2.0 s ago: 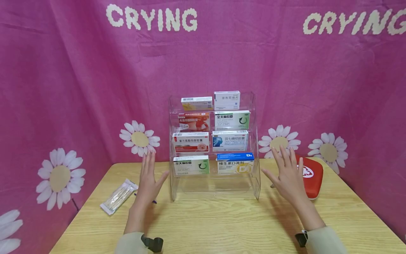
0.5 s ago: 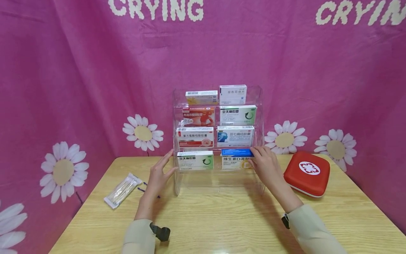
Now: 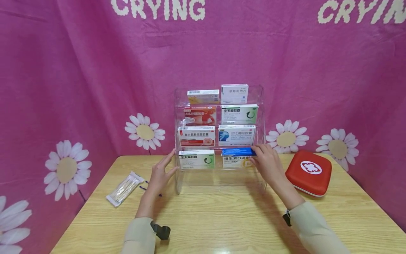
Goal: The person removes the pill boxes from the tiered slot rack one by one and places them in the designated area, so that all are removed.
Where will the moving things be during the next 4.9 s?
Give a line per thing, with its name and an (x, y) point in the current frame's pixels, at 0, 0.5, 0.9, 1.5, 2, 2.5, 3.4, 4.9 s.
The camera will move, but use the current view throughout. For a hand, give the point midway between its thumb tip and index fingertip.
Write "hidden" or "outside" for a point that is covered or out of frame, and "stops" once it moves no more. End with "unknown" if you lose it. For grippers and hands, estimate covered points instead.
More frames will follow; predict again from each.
blue and orange vitamin D box: (240, 159) (241, 154) (240, 151) (234, 150) (219, 165) (202, 183) (185, 204) (176, 210)
right hand: (251, 152) (251, 148) (251, 146) (246, 148) (232, 162) (215, 178) (198, 193) (191, 200)

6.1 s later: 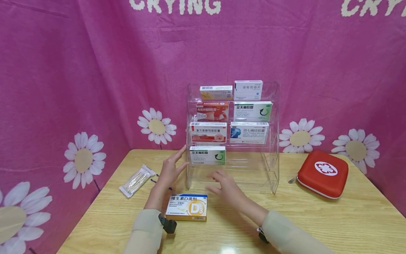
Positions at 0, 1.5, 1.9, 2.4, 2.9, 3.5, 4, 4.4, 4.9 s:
white and green pill box: (207, 156) (209, 154) (213, 149) (219, 152) (228, 177) (230, 202) (228, 205) (227, 209) (227, 210)
right hand: (208, 180) (223, 150) (229, 148) (237, 150) (245, 171) (245, 191) (242, 195) (241, 198) (240, 200)

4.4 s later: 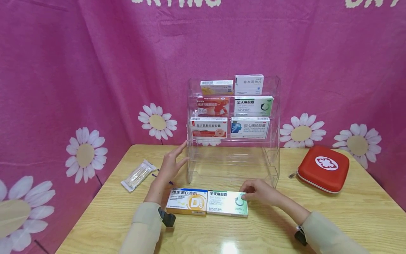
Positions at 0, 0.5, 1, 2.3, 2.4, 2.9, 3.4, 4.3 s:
white pill box with blue picture: (250, 128) (250, 128) (250, 128) (250, 128) (249, 128) (249, 128) (249, 128) (252, 120)
right hand: (241, 193) (240, 195) (240, 193) (262, 124) (263, 123) (263, 124) (263, 124) (268, 118)

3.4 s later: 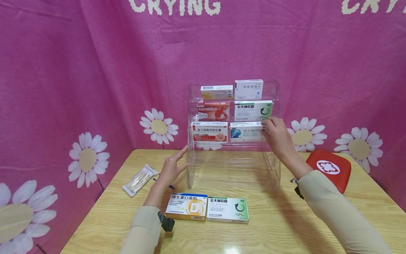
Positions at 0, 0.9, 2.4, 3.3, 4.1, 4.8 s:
white pill box with blue picture: (249, 132) (252, 123) (190, 202) (181, 230) (180, 232) (181, 233)
right hand: (263, 127) (267, 121) (209, 192) (199, 216) (198, 219) (200, 207)

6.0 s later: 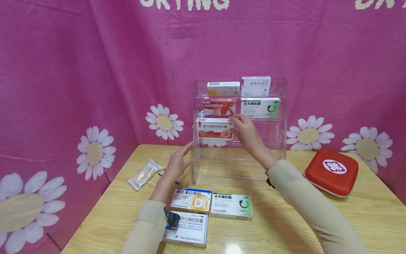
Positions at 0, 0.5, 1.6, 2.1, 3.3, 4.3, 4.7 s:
white and red pill box: (215, 128) (215, 128) (234, 129) (235, 159) (235, 228) (233, 233) (232, 234)
right hand: (230, 124) (230, 124) (253, 130) (257, 159) (253, 213) (251, 220) (251, 218)

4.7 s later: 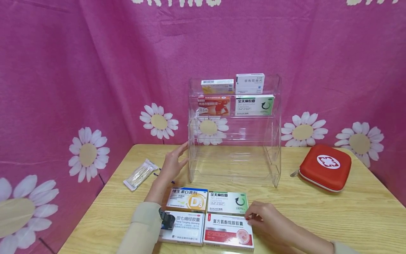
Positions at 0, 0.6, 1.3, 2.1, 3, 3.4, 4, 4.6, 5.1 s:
white and green pill box: (254, 105) (254, 105) (254, 106) (254, 107) (252, 101) (251, 99) (256, 95) (269, 113) (271, 146)
right hand: (247, 215) (255, 163) (266, 106) (265, 102) (265, 97) (264, 93) (271, 91) (286, 110) (287, 143)

